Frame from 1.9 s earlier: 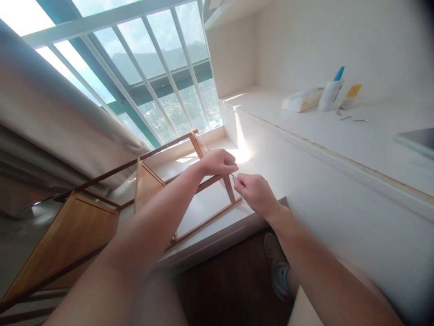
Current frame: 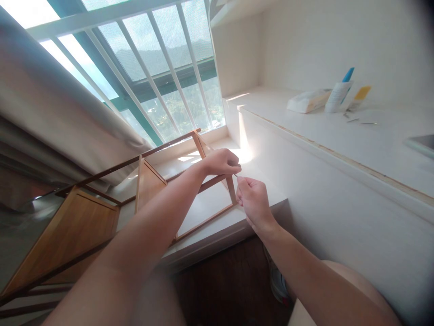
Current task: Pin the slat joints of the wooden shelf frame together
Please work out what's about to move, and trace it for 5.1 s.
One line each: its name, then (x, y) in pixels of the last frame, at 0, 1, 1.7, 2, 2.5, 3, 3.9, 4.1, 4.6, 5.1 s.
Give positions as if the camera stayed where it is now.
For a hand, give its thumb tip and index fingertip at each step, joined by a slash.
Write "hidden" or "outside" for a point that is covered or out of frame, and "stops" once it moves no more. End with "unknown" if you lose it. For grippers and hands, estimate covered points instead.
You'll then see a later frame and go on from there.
right hand: (238, 177)/(242, 195) (239, 177)/(247, 194) (239, 177)/(245, 194) (238, 178)/(246, 194) (240, 177)/(251, 191) stops

